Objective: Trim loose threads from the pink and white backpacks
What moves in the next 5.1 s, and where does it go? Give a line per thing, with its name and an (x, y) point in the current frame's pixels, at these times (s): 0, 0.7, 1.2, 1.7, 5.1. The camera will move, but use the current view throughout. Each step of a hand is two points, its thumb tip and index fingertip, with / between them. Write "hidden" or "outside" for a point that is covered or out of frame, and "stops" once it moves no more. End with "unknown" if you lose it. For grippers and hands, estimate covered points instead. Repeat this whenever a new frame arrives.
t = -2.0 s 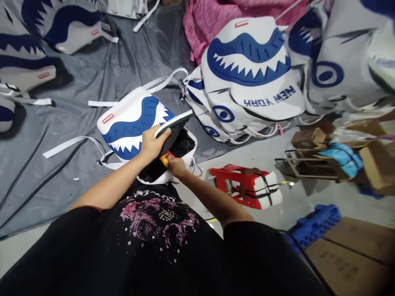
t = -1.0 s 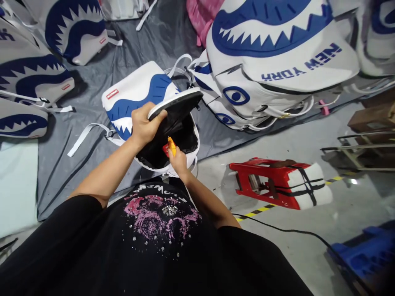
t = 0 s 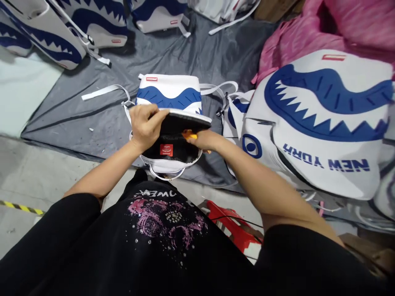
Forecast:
white and blue shark backpack: (170, 118) (168, 121) (168, 120) (167, 124) (357, 111)
left hand: (163, 122)/(166, 118) (164, 162)/(161, 160) (168, 184)/(168, 180) (158, 169)/(159, 166) unknown
right hand: (187, 141)/(195, 144) (193, 144)/(210, 143) (185, 150)/(202, 151) (194, 148)/(202, 149) unknown

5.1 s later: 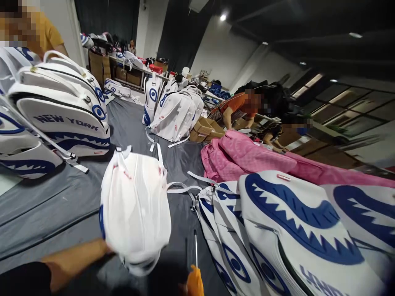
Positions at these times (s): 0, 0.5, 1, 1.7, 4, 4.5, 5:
orange air blow gun: hidden outside (167, 273) (115, 254) outside outside outside
white and blue shark backpack: hidden hidden (106, 289) (92, 295) (107, 266) (108, 255) (109, 253)

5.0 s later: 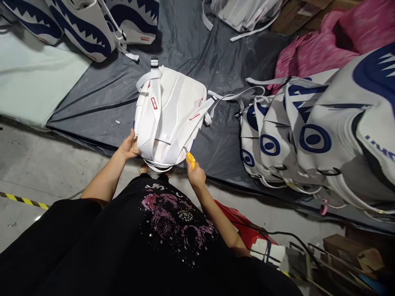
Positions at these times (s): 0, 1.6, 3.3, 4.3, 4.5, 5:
orange air blow gun: (191, 160) (197, 177) (200, 170) hidden hidden (200, 163)
white and blue shark backpack: (170, 115) hidden (174, 105) (206, 141) (199, 131) (188, 117)
right hand: (188, 162)/(189, 166) (193, 181)/(195, 183) (199, 175)/(199, 176) unknown

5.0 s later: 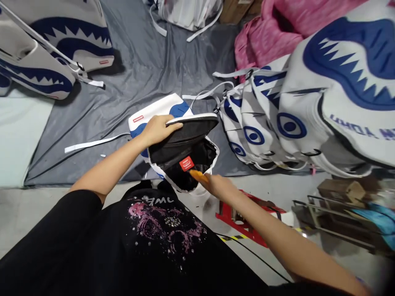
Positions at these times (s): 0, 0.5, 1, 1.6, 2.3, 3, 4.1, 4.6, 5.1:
orange air blow gun: (198, 176) (208, 151) (192, 179) (187, 156) (206, 166) (174, 158) (190, 149) (201, 139) (194, 132)
white and blue shark backpack: (173, 140) (166, 138) (174, 135) (186, 133) (179, 130) (183, 132) (196, 131) (177, 133) (183, 135)
left hand: (182, 124)/(172, 131) (158, 121)/(152, 132) (174, 122)/(162, 132) (182, 125)/(165, 134) (174, 123)/(162, 131) (182, 129)/(166, 136) (174, 134)/(170, 126) (195, 172)/(191, 172) (200, 186)/(198, 184)
right hand: (196, 180)/(203, 181) (204, 153)/(210, 156) (195, 178)/(201, 181) (185, 158)/(188, 159) (202, 172)/(208, 172) (177, 163)/(182, 161) (185, 155)/(189, 152) (199, 149)/(211, 143) (189, 131)/(201, 129)

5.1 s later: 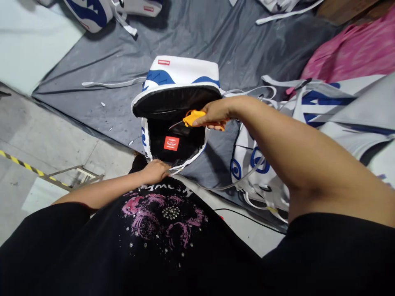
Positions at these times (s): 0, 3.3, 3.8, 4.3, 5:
orange air blow gun: (194, 118) hidden (206, 108) (195, 109) (160, 95)
white and blue shark backpack: (141, 7) outside outside (133, 97) (139, 107)
left hand: (170, 172)/(170, 171) outside unknown

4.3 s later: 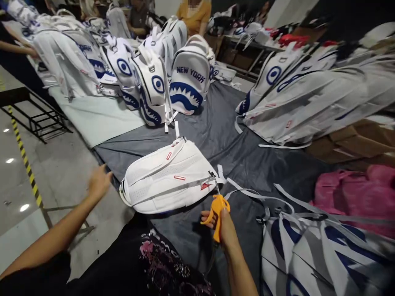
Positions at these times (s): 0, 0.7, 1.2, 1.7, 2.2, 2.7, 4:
orange air blow gun: (218, 208) (190, 184) (181, 186) (231, 185) (248, 200) (249, 208) (168, 245)
white and blue shark backpack: (168, 177) (170, 186) (174, 188) (170, 181) (174, 184) (173, 183) (175, 180)
left hand: (124, 174)/(120, 165) (146, 173)/(151, 181) (150, 172)/(155, 181) (173, 222)/(176, 199) (169, 217)/(174, 200) (171, 213)/(179, 203) (152, 169)/(155, 180)
right hand: (222, 204)/(211, 206) (191, 179)/(193, 188) (178, 182)/(181, 186) (233, 192)/(232, 199) (243, 200)/(242, 213) (240, 211)/(241, 222) (163, 248)/(166, 256)

